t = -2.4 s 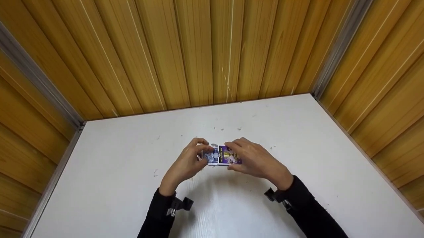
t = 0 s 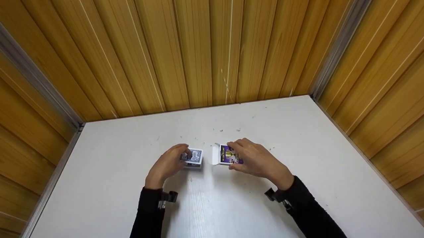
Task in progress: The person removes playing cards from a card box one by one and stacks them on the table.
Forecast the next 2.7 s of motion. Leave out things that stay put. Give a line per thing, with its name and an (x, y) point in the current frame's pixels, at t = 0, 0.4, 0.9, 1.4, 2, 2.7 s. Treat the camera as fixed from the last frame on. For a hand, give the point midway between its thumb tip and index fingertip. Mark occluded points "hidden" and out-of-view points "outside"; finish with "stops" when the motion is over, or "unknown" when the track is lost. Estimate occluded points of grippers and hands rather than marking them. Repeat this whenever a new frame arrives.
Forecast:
left hand: (190, 163) (190, 165) (190, 167) (190, 167) (191, 168) (196, 149)

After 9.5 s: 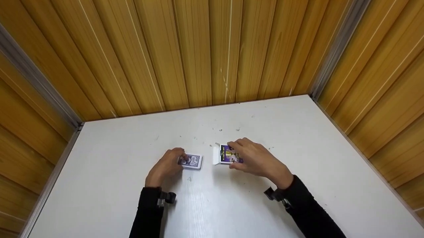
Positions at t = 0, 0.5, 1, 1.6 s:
left hand: (186, 167) (184, 167) (187, 157) (214, 155)

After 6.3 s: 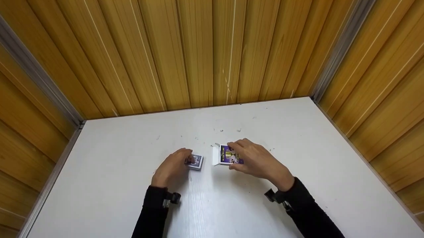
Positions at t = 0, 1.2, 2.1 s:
left hand: (191, 166) (192, 167) (213, 150)

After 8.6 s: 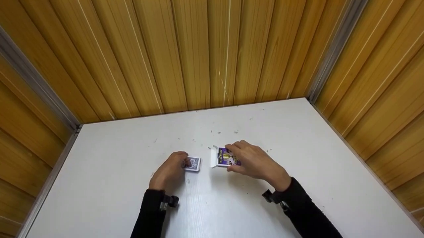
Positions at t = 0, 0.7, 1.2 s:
left hand: (185, 170) (186, 165) (201, 149)

